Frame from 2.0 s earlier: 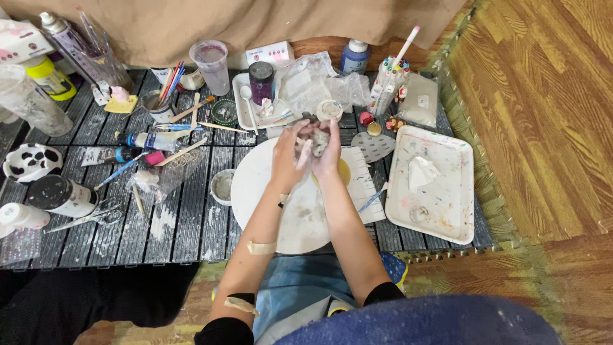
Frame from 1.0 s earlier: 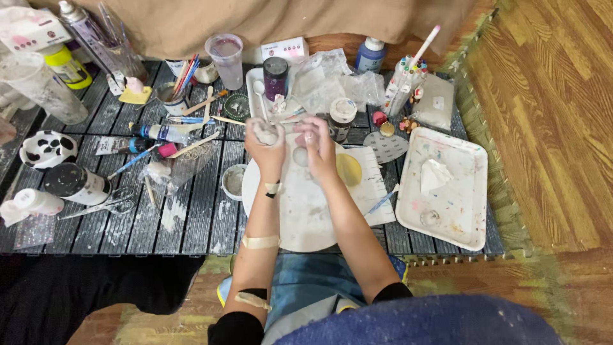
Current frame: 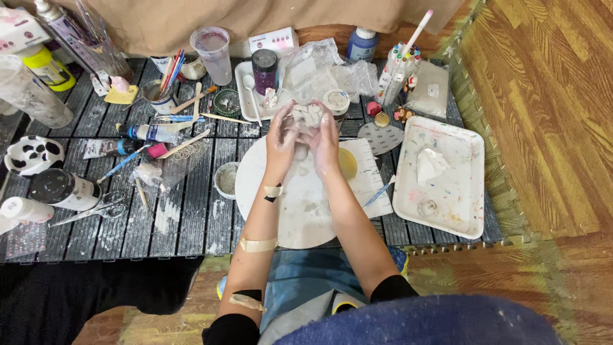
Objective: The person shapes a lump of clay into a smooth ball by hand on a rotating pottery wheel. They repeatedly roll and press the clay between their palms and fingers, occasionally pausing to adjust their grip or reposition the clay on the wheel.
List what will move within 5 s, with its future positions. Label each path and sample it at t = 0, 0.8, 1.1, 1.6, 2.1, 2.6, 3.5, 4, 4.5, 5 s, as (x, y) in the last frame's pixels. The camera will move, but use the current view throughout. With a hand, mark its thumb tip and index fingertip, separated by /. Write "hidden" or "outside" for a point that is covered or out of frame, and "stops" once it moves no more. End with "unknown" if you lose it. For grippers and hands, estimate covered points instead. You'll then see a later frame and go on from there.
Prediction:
rough grey clay lump: (306, 117) (296, 126) (292, 117) (306, 122) (308, 123) (304, 126) (291, 131) (297, 128) (313, 120) (307, 124)
left hand: (301, 129)/(290, 101) (301, 130)/(289, 121) (291, 126)/(277, 116) (304, 139)/(291, 111) (306, 141)/(297, 109) (308, 143)/(298, 114) (303, 139)/(299, 118) (304, 137)/(297, 109) (302, 131)/(297, 110) (299, 129)/(297, 114)
right hand: (325, 113)/(314, 100) (305, 125)/(301, 114) (298, 126)/(302, 102) (318, 119)/(310, 108) (320, 121)/(297, 118) (311, 132)/(301, 121) (306, 137)/(294, 115) (303, 124)/(297, 104) (314, 123)/(308, 108) (317, 120)/(314, 103)

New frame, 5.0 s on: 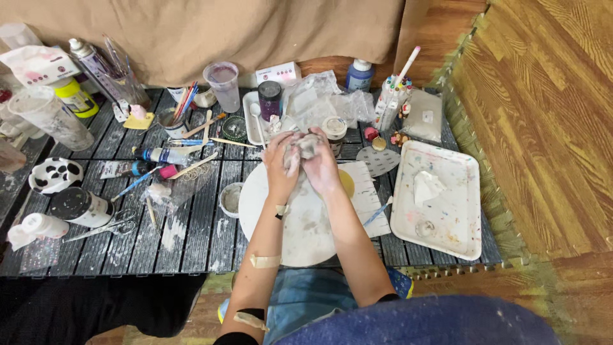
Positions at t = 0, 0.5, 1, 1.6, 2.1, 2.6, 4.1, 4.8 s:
rough grey clay lump: (306, 147) (311, 145) (321, 149) (316, 146) (312, 144) (267, 152) (268, 153) (302, 148)
left hand: (299, 151)/(298, 138) (297, 152)/(294, 136) (292, 150)/(289, 136) (293, 151)/(288, 138) (299, 155)/(294, 138) (281, 147)/(265, 143) (253, 144)/(262, 139) (310, 160)/(294, 134)
right hand: (316, 143)/(313, 127) (326, 139)/(318, 126) (334, 135)/(329, 129) (329, 138)/(323, 129) (320, 143)/(323, 128) (296, 148)/(294, 137) (295, 151)/(288, 149) (317, 140)/(306, 137)

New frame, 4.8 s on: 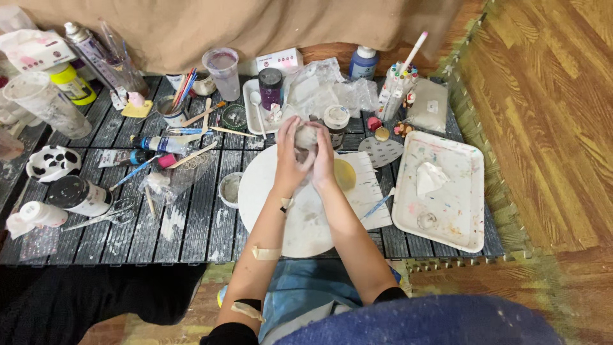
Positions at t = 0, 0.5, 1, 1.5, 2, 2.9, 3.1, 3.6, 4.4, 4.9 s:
rough grey clay lump: (306, 137) (316, 153) (301, 146) (278, 145) (318, 140) (319, 148) (285, 142) (273, 142) (284, 133) (310, 145)
left hand: (313, 150)/(298, 123) (326, 163)/(309, 131) (314, 147)/(299, 134) (279, 138)/(280, 131) (302, 148)/(310, 144) (306, 149)/(301, 134) (291, 136)/(282, 128) (288, 137)/(270, 131) (272, 131)/(282, 118) (305, 143)/(300, 130)
right hand: (321, 130)/(310, 126) (332, 126)/(325, 140) (348, 133)/(315, 118) (321, 138)/(306, 128) (330, 130)/(318, 133) (339, 129)/(320, 131) (333, 138)/(300, 124) (343, 133)/(302, 110) (284, 152)/(292, 125) (314, 140)/(311, 120)

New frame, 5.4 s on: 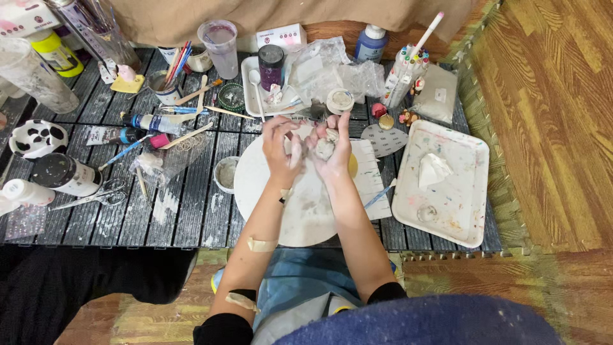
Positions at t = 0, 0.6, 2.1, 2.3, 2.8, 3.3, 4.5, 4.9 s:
rough grey clay lump: (325, 146) (273, 127) (312, 138) (309, 145) (302, 144) (291, 128) (258, 168) (259, 170)
smooth grey clay ball: hidden hidden hidden hidden hidden hidden (295, 146) (290, 175)
left hand: (298, 135)/(296, 124) (295, 125)/(268, 115) (303, 134)/(308, 113) (326, 138)/(323, 131) (299, 129)/(307, 145) (299, 139)/(292, 112) (273, 168)/(261, 149) (304, 187)/(294, 155)
right hand: (351, 115)/(333, 126) (304, 132)/(290, 118) (337, 122)/(323, 108) (346, 133)/(337, 104) (310, 142)/(317, 110) (307, 129)/(300, 115) (290, 153)/(294, 130) (289, 175)/(292, 149)

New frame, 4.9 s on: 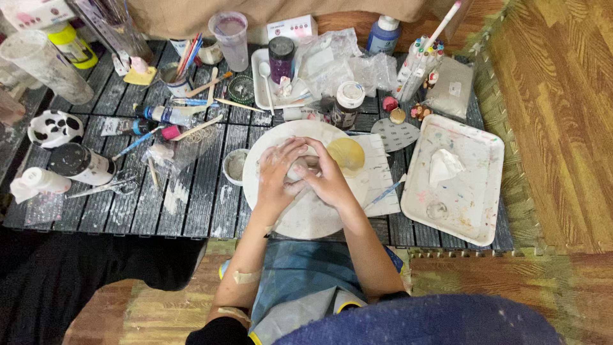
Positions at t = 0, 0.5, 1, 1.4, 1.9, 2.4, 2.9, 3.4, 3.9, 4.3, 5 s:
smooth grey clay ball: (299, 169) (293, 173) (310, 180) (322, 189) (303, 177) (320, 181) (307, 184) (325, 186) (305, 188) (306, 193) (324, 185)
left hand: (312, 181)/(303, 149) (310, 179)/(276, 150) (319, 193)/(305, 163) (324, 212)/(308, 165) (317, 194)/(302, 160) (313, 204)/(301, 159) (297, 169)/(308, 160) (337, 210)/(330, 166) (278, 168)/(312, 150) (280, 185)/(304, 149) (337, 203)/(321, 163)
right hand: (297, 169)/(301, 142) (311, 167)/(293, 159) (326, 164)/(299, 161) (341, 159)/(324, 181) (338, 164)/(315, 147) (327, 182)/(320, 168) (343, 164)/(330, 151) (336, 159)/(321, 150) (324, 169)/(315, 148) (318, 180)/(307, 144) (378, 150)/(357, 120)

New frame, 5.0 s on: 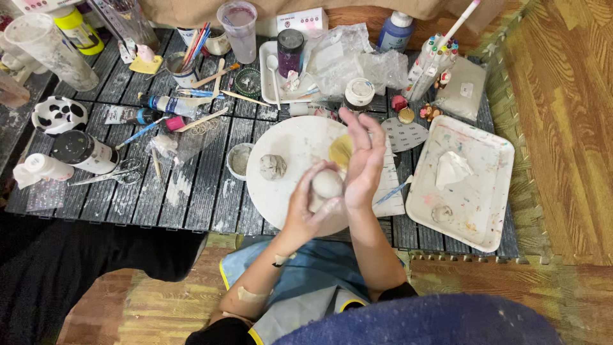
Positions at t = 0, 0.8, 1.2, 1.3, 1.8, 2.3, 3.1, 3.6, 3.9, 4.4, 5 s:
smooth grey clay ball: (327, 183) (306, 193) (328, 190) (316, 179) (313, 175) (320, 172) (319, 176) (321, 182) (320, 184) (321, 181) (316, 181)
left hand: (339, 201)/(324, 160) (307, 168)/(309, 140) (339, 203)/(331, 169) (336, 191)/(324, 160) (330, 190)/(313, 150) (327, 193)/(303, 144) (327, 199)/(300, 149) (328, 203)/(306, 156) (328, 205)/(313, 159) (328, 199)/(305, 154) (328, 203)/(307, 155)
right hand: (383, 148)/(362, 117) (332, 169)/(301, 148) (399, 145)/(380, 113) (389, 145)/(377, 114) (329, 165)/(302, 159) (342, 162)/(314, 147) (336, 170)/(313, 160) (339, 172)/(322, 154) (337, 174)/(318, 158) (340, 172)/(319, 157) (349, 171)/(318, 157)

